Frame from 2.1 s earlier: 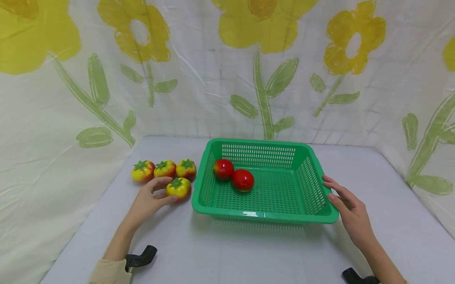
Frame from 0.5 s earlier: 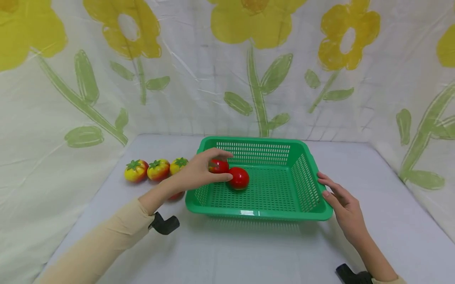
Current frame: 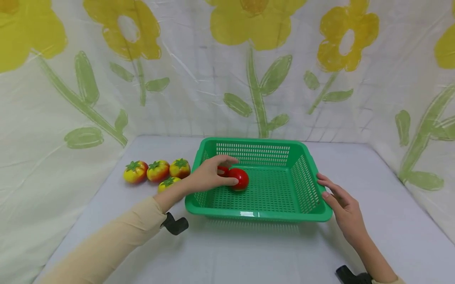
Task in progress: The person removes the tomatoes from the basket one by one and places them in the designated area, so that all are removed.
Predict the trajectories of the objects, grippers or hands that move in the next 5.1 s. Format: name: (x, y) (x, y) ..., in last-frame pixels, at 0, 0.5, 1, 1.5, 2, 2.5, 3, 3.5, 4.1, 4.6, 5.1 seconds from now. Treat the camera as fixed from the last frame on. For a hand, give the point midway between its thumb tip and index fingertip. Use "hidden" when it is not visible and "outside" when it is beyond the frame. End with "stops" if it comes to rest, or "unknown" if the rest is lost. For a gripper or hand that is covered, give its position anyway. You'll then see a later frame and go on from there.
red and yellow tomato: (238, 180) (240, 179) (241, 182) (244, 186) (245, 187) (244, 188) (246, 187) (245, 182) (245, 178) (230, 161) (188, 163)
left hand: (235, 172) (241, 177) (241, 182) (242, 186) (243, 187) (243, 189) (245, 186) (248, 180) (247, 178) (231, 160) (185, 161)

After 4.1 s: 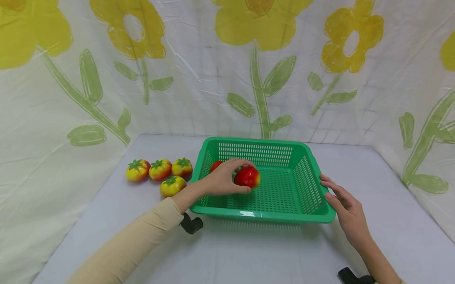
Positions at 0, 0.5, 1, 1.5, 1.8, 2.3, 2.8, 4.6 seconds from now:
red and yellow tomato: (247, 178) (234, 161) (192, 162) (162, 170) (152, 176) (144, 179) (143, 183) (149, 191)
left hand: (250, 178) (234, 160) (188, 160) (156, 168) (149, 172) (139, 177) (139, 180) (146, 191)

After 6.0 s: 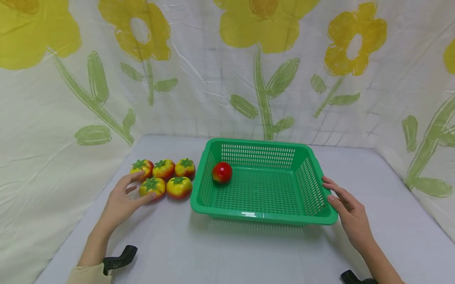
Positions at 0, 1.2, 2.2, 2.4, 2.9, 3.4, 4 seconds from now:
red and yellow tomato: (222, 173) (222, 173) (222, 173) (225, 172) (227, 174) (229, 176) (232, 179)
left hand: (147, 184) (228, 173) (236, 174) (235, 173) (232, 173) (233, 178) (234, 180)

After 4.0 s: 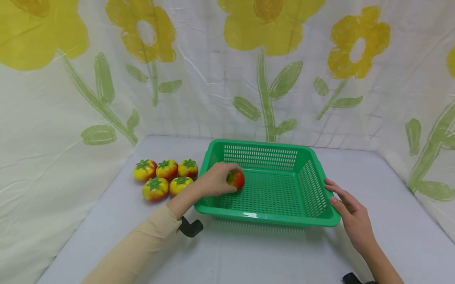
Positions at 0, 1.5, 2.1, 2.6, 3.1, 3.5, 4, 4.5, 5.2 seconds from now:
red and yellow tomato: (235, 180) (248, 196) (250, 198) (250, 198) (251, 192) (248, 184) (223, 178) (195, 168) (170, 169)
left hand: (237, 181) (248, 195) (248, 197) (248, 198) (250, 194) (246, 185) (221, 177) (192, 170) (166, 170)

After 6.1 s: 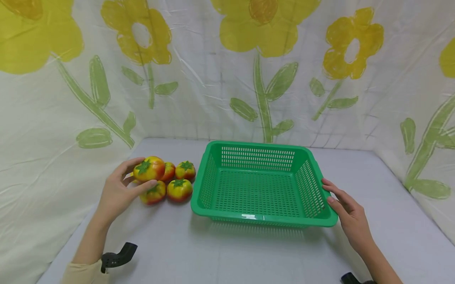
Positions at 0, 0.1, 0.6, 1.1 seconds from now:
red and yellow tomato: (149, 170) (146, 170) (124, 178) (122, 191)
left hand: (146, 170) (143, 170) (124, 177) (121, 188)

